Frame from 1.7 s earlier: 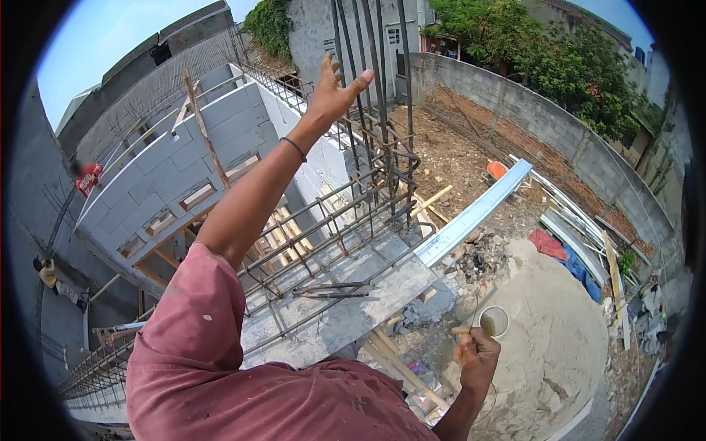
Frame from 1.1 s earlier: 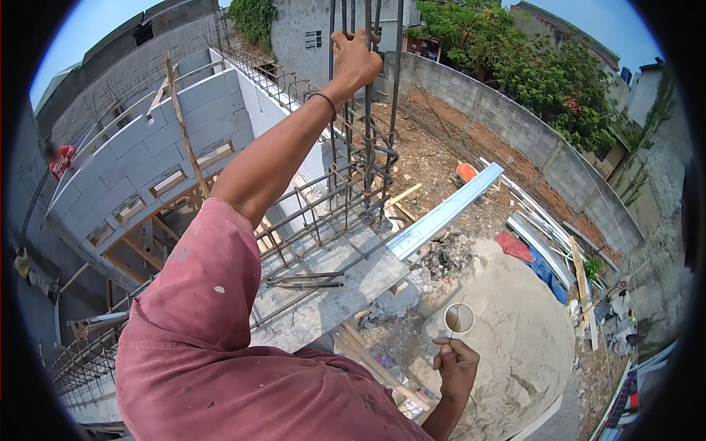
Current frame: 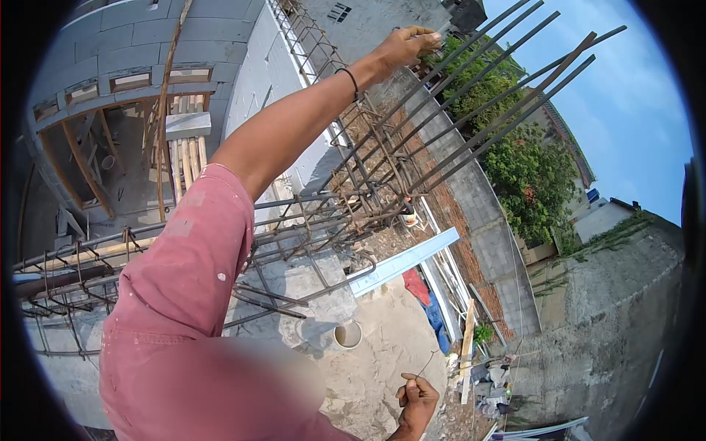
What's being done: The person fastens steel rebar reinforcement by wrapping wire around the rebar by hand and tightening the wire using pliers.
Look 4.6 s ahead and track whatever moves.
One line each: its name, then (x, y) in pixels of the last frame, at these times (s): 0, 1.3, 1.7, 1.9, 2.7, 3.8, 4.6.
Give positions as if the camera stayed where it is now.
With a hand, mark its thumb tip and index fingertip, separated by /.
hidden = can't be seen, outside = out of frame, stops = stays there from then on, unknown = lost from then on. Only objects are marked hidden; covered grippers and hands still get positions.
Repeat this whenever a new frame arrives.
thin tie wire: (417, 376) (356, 360) (364, 368) (372, 371) (362, 362) (341, 346) (397, 317)
left hand: (433, 33)/(431, 32) (459, 70)/(459, 80) (449, 78)/(450, 69) (396, 100)/(409, 67) (370, 139)/(375, 119) (360, 140)/(362, 114) (402, 251)/(403, 235)
right hand: (409, 378)/(405, 377) (348, 368)/(349, 362) (360, 377)/(356, 370) (368, 380)/(364, 374) (359, 369)/(355, 363) (371, 349)/(363, 324) (397, 328)/(397, 315)

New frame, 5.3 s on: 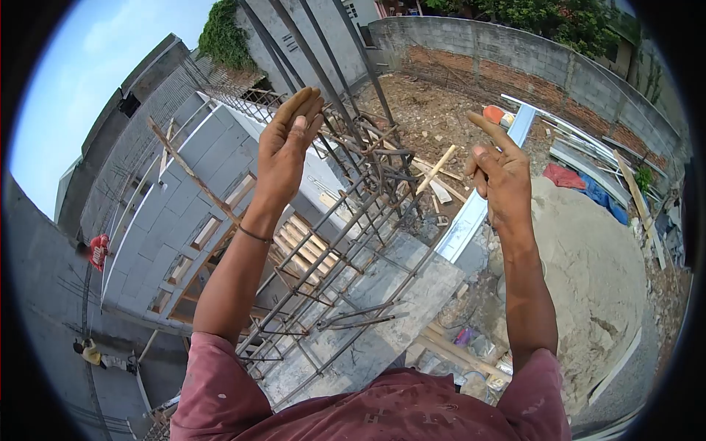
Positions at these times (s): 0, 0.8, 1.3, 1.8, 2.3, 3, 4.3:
thin tie wire: (483, 149) (467, 176) (449, 122) (380, 15) outside outside outside
left hand: (305, 115)/(309, 92) (328, 0)/(339, 2) (341, 8)/(353, 13) (299, 6)/(348, 5) (302, 6)/(335, 8) (289, 22)/(319, 39) (267, 35)/(301, 40)
right hand: (477, 148)/(470, 124) (473, 172)/(463, 169) (458, 114)/(448, 110) outside outside unknown

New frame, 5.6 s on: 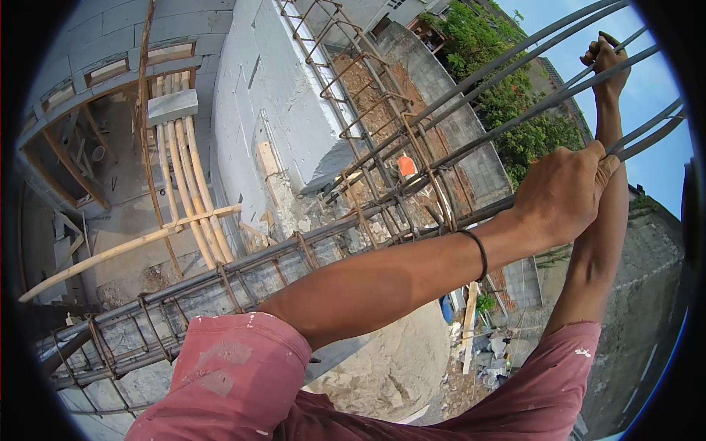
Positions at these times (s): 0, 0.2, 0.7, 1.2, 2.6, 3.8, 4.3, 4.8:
steel tying pliers: (286, 354) (286, 354) (286, 354) (286, 354) (423, 315) (440, 310) (429, 317) (434, 300)
thin tie wire: (640, 132) (619, 139) (624, 351) outside (251, 367) (281, 370) (285, 374) (288, 371)
left hand: (613, 161)/(590, 176) (614, 163)/(591, 179) (618, 375)/(602, 379) outside (265, 364)/(258, 353) (267, 365)/(260, 361) (270, 368)/(263, 364) (268, 365)/(257, 363)
right hand: (598, 35)/(595, 32) (607, 85)/(594, 60) (426, 353)/(422, 351) (375, 388)/(376, 384) (432, 332)/(404, 319) (453, 304)/(437, 321) (443, 312)/(424, 321) (410, 311)/(414, 326)

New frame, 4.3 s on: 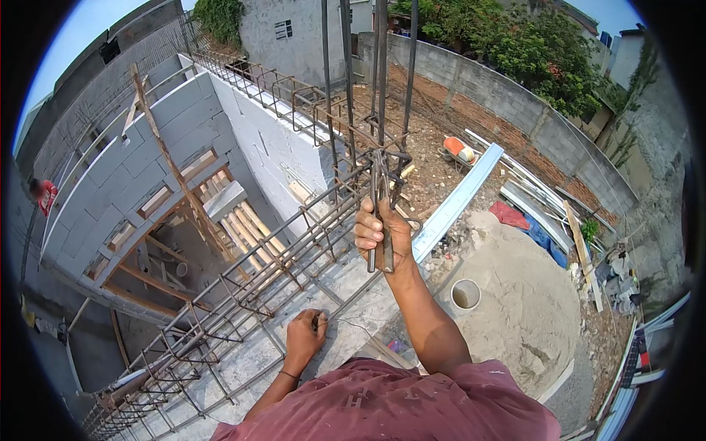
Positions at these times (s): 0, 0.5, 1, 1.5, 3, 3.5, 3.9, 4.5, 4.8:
steel tying pliers: (379, 207) (379, 216) (399, 179) (410, 159) (454, 318) (379, 352) (461, 311) (447, 292) (341, 270)
thin tie wire: (340, 321) (342, 320) (339, 324) (340, 328) hidden hidden hidden (293, 213) (310, 257)
left hand: (324, 316)/(320, 317) (323, 316)/(317, 319) (322, 316)/(315, 317) (324, 314)/(316, 311) (378, 142)/(373, 143) (365, 155)/(358, 148) (396, 324)/(400, 312) (244, 184)/(243, 182) (261, 234)/(261, 232)
right hand: (388, 199)/(369, 208) (382, 217)/(393, 227) (427, 202)/(446, 200) (453, 170)/(453, 161) (439, 320)/(436, 315) (378, 368)/(373, 363) (434, 322)/(434, 320) (415, 284)/(415, 278) (330, 281)/(333, 281)

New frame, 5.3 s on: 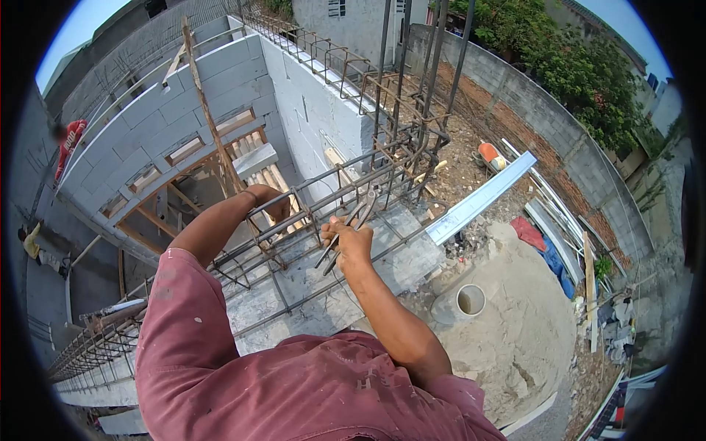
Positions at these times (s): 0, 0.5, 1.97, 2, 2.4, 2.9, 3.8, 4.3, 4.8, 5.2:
steel tying pliers: (349, 226) (436, 257) (467, 314) (464, 306) (381, 236) (381, 232) (381, 232) (381, 232) (374, 236) (387, 236)
thin tie wire: (346, 250) (347, 283) stops
left hand: (278, 227)/(283, 227) (262, 168)/(286, 140) (423, 100)/(428, 98) (423, 101)/(428, 99) (420, 98)/(428, 96) (422, 101)/(428, 96) (407, 120)/(410, 126) (386, 110)/(392, 114) (317, 245)/(319, 242) (310, 260)/(316, 246)
right hand: (332, 218)/(333, 221) (412, 255)/(409, 254) (452, 310)/(451, 311) (447, 303)/(448, 304) (375, 247)/(384, 234) (428, 113)/(429, 117) (405, 139)/(408, 134) (413, 188)/(412, 179) (394, 245)/(393, 226) (412, 238)/(405, 224)

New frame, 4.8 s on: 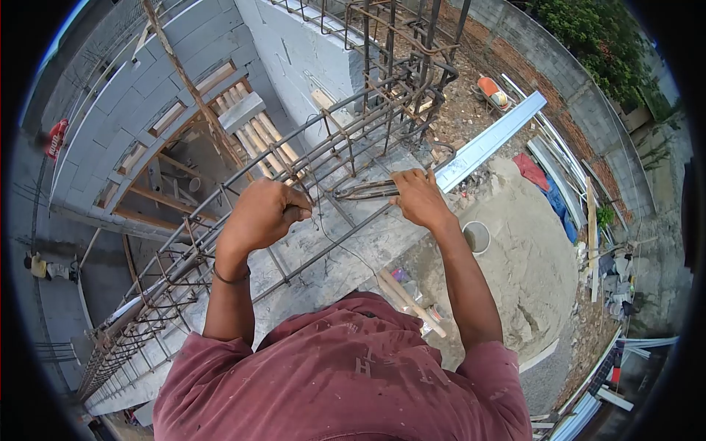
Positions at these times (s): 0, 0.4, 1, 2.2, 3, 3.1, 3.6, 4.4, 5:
steel tying pliers: (373, 191) (389, 191) (490, 177) (499, 70) (499, 66) (499, 65) (484, 48) (491, 78) (478, 72)
left hand: (305, 215)/(307, 210) (298, 235)/(303, 216) (437, 180)/(425, 130) outside outside outside outside outside outside
right hand: (397, 198)/(395, 176) (418, 190)/(409, 174) (470, 189)/(455, 188) (524, 107)/(518, 71) (527, 94)/(524, 82) (523, 89)/(527, 81) (494, 47)/(496, 42) (498, 102)/(507, 106) (476, 89)/(487, 98)

